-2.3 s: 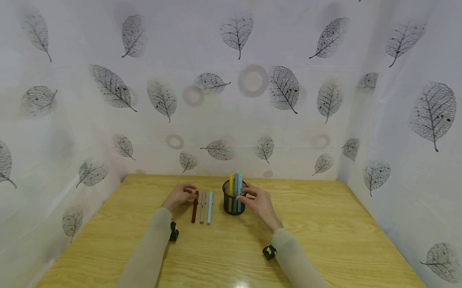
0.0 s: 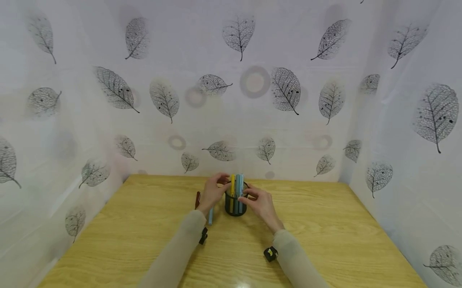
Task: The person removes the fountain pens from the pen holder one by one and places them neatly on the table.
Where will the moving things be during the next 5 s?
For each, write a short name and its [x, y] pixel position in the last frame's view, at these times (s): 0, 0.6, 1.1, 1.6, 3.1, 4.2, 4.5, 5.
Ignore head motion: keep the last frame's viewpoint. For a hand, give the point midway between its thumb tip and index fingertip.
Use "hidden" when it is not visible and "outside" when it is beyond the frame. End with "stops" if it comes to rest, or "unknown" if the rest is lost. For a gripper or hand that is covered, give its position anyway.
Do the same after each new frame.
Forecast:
yellow fountain pen: [232, 193] [232, 193] [233, 193] [234, 194] [226, 180] [207, 180] [201, 184] [195, 189]
left hand: [230, 180] [232, 177] [234, 179] [235, 183] [222, 165] [203, 166] [198, 169] [193, 174]

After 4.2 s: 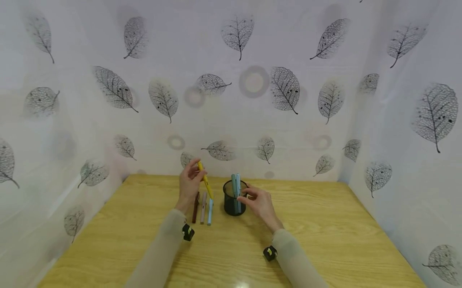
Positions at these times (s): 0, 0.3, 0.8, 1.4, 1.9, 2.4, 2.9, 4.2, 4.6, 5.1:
yellow fountain pen: [206, 180] [200, 183] [194, 189] [191, 198] [190, 200] [187, 203] stops
left hand: [202, 166] [197, 168] [192, 173] [193, 184] [192, 186] [189, 190] [189, 193] stops

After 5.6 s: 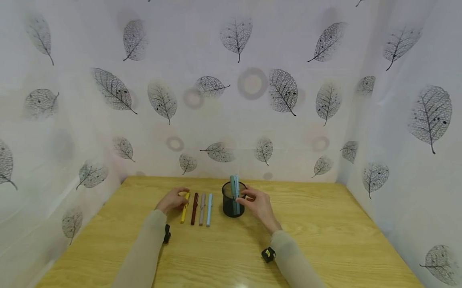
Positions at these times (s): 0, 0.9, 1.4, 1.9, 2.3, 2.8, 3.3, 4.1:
left hand: [187, 196] [186, 192] [198, 186] [213, 186] [223, 183] [233, 180] stops

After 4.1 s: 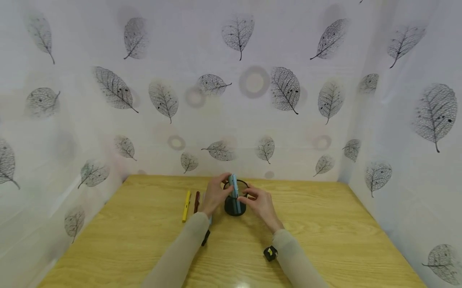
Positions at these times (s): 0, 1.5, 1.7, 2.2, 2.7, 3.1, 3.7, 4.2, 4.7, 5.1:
gray-green fountain pen: [234, 193] [235, 193] [234, 190] [228, 184] [225, 180] [222, 178] [215, 177] [208, 183] [199, 184] [194, 187]
left hand: [232, 181] [237, 182] [235, 178] [227, 169] [221, 165] [216, 163] [208, 162] [203, 168] [196, 169] [192, 172]

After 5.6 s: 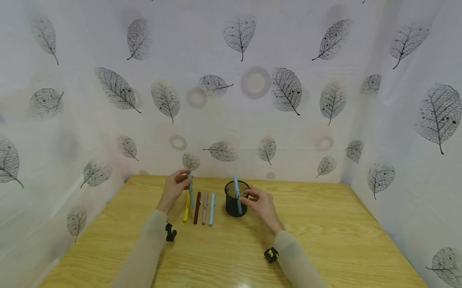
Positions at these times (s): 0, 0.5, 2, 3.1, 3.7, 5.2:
gray-green fountain pen: [191, 191] [186, 194] [180, 206] [180, 206] [180, 206] hidden
left hand: [191, 175] [187, 180] [183, 194] [183, 197] [183, 197] [202, 182]

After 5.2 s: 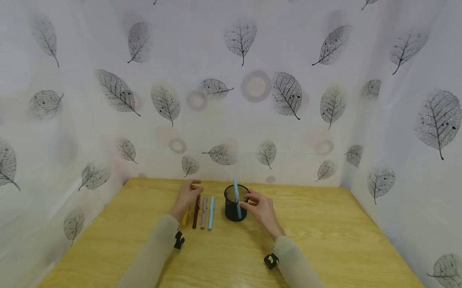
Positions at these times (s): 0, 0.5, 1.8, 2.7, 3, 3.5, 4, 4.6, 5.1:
light blue fountain pen: [238, 198] [238, 198] [238, 198] [238, 199] [237, 199] [237, 199] [237, 198] [233, 193] [231, 187]
left hand: [201, 185] [218, 186] [234, 182] [235, 181] [234, 182] [236, 184] [237, 185] [233, 178] [230, 174]

